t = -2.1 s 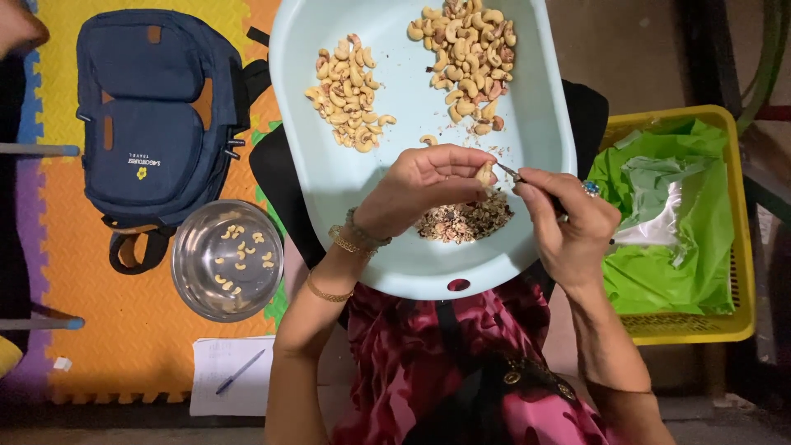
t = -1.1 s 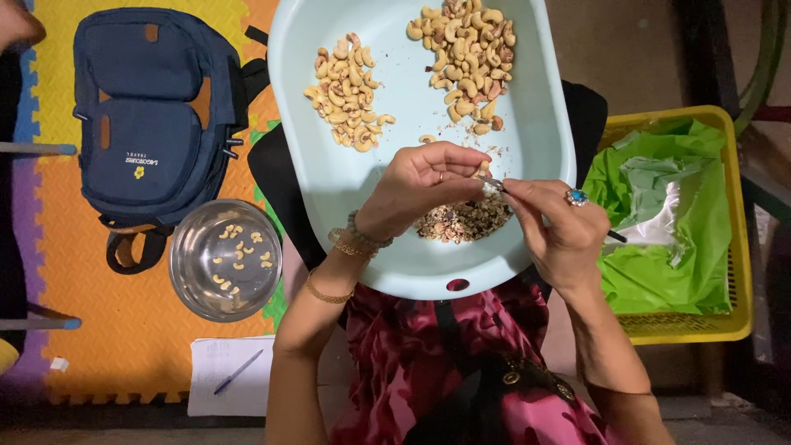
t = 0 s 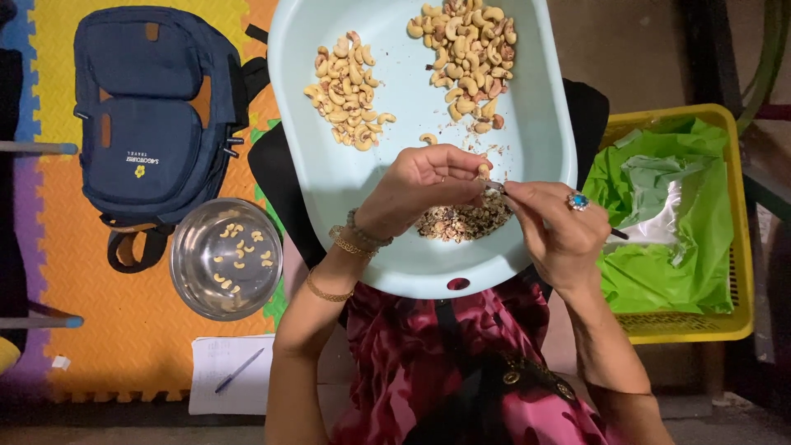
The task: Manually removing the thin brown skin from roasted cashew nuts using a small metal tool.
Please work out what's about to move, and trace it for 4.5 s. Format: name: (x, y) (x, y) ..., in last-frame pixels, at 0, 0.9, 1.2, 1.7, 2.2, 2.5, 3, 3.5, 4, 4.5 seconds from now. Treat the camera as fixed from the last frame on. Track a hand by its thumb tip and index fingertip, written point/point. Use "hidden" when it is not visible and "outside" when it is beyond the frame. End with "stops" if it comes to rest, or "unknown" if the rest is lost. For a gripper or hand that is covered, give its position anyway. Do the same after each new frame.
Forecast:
small black-handled metal knife: (525, 198) (527, 197) (531, 194) (526, 200) (546, 192) (533, 198) (527, 202) stops
right hand: (511, 191)/(508, 188) (511, 185)/(505, 188) (526, 189)/(522, 184) (514, 199)/(513, 196) (538, 185)/(536, 177) (520, 195)/(525, 187) (520, 199)/(516, 190) stops

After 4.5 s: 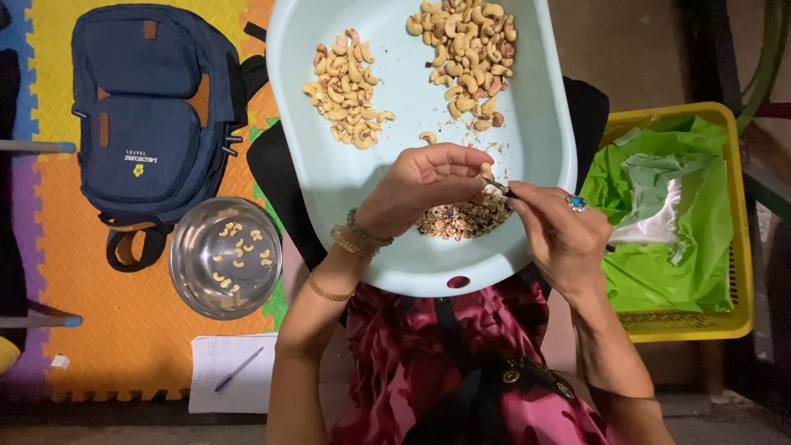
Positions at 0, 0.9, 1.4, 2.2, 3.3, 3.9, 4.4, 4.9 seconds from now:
small black-handled metal knife: (524, 199) (526, 193) (529, 192) (535, 191) (514, 185) stops
cashew nut: (484, 173) (481, 179) (480, 170) (491, 186) (477, 157) stops
left hand: (474, 187)/(486, 162) (472, 186)/(483, 170) (470, 175)/(480, 157) (480, 197)/(488, 178) (471, 169)/(474, 153) (473, 169)/(478, 151) stops
right hand: (520, 196)/(515, 187) (514, 183)/(507, 183) (524, 187)/(516, 174) (501, 186)/(502, 180) (511, 184)/(500, 163) (521, 185)/(503, 166) (523, 184)/(505, 166) (517, 184)/(500, 170)

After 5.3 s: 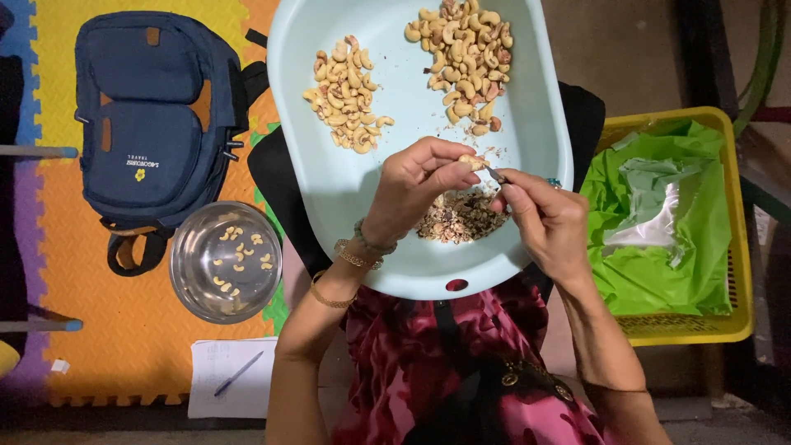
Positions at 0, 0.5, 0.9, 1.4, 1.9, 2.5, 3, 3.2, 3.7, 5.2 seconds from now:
small black-handled metal knife: (510, 188) (534, 185) (512, 186) (510, 191) (507, 186) (514, 176) (505, 186) stops
right hand: (509, 184)/(495, 170) (533, 178)/(519, 161) (509, 185)/(503, 168) (502, 185)/(497, 169) (499, 184)/(496, 169) (504, 170)/(505, 157) (500, 185)/(495, 169) (495, 186)/(490, 170) (496, 185)/(492, 171) (500, 177)/(496, 166)

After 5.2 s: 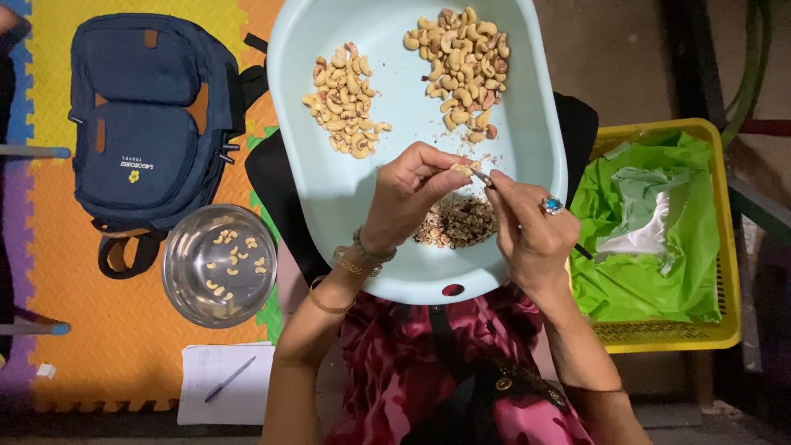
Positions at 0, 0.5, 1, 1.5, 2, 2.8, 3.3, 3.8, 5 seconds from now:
small black-handled metal knife: (502, 192) (507, 194) (503, 194) (506, 199) (506, 188) (498, 206) (499, 213) (517, 213) (518, 208)
cashew nut: (465, 168) (467, 170) (465, 173) (464, 174) (472, 183) (370, 200) (454, 193) (477, 194) hidden
left hand: (456, 178)/(456, 165) (459, 175)/(461, 169) (464, 182)/(464, 175) (464, 181)/(465, 171) (467, 191)/(471, 184) (373, 207)/(369, 199) (449, 206)/(449, 191) (473, 208)/(474, 191) (437, 127)/(443, 118)
right hand: (494, 184)/(490, 174) (502, 193)/(500, 180) (498, 186)/(494, 178) (500, 197)/(497, 184) (503, 187)/(499, 176) (496, 204)/(487, 192) (494, 214)/(489, 198) (512, 212)/(510, 197) (507, 208)/(505, 194)

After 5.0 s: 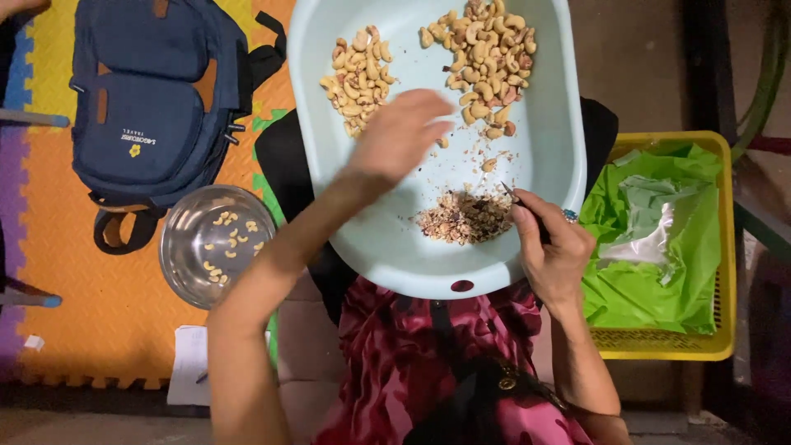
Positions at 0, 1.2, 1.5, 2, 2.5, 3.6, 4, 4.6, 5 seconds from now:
small black-handled metal knife: (528, 209) (537, 212) (526, 206) (528, 191) (522, 206) (538, 212) (540, 218) (540, 216) (538, 211)
cashew nut: hidden (499, 178) (500, 181) (501, 197) (490, 179) (502, 194) stops
left hand: (452, 121)/(458, 112) (492, 197)/(502, 168) (499, 201)/(499, 170) (499, 218)/(495, 191) (494, 201)/(486, 174) (496, 214)/(507, 180) (494, 210)/(509, 179) (497, 210)/(515, 180) (494, 207)/(509, 179)
right hand: (517, 208)/(516, 193) (525, 205)/(520, 189) (521, 207)/(519, 189) (526, 189)/(523, 174) (516, 204)/(512, 189) (528, 209)/(523, 194) (533, 217)/(527, 204) (537, 216)/(530, 204) (533, 209)/(528, 199)

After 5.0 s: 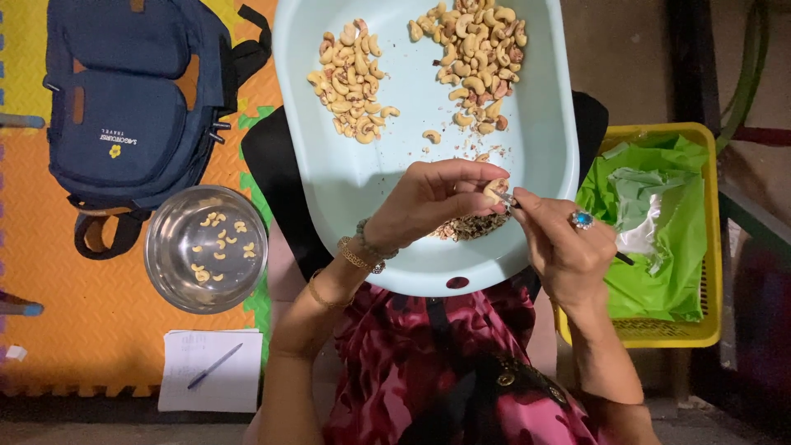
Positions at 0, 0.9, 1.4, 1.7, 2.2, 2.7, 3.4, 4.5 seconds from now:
small black-handled metal knife: (528, 208) (521, 208) (518, 205) (520, 198) (513, 210) (512, 202) (511, 214) (510, 208)
cashew nut: (494, 190) (479, 191) (473, 190) (470, 187) (473, 189) (470, 190) (470, 189) (472, 196)
left hand: (483, 204)/(498, 176) (472, 209)/(483, 180) (469, 207)/(478, 178) (465, 203)/(474, 177) (461, 203)/(472, 177) (461, 202)/(471, 178) (463, 207)/(469, 180) (465, 208)/(474, 189)
right hand: (522, 205)/(518, 196) (513, 196)/(504, 193) (511, 195)/(502, 192) (513, 194)/(510, 186) (503, 209)/(499, 196) (506, 193)/(498, 190) (501, 215)/(493, 203) (496, 198)/(495, 187)

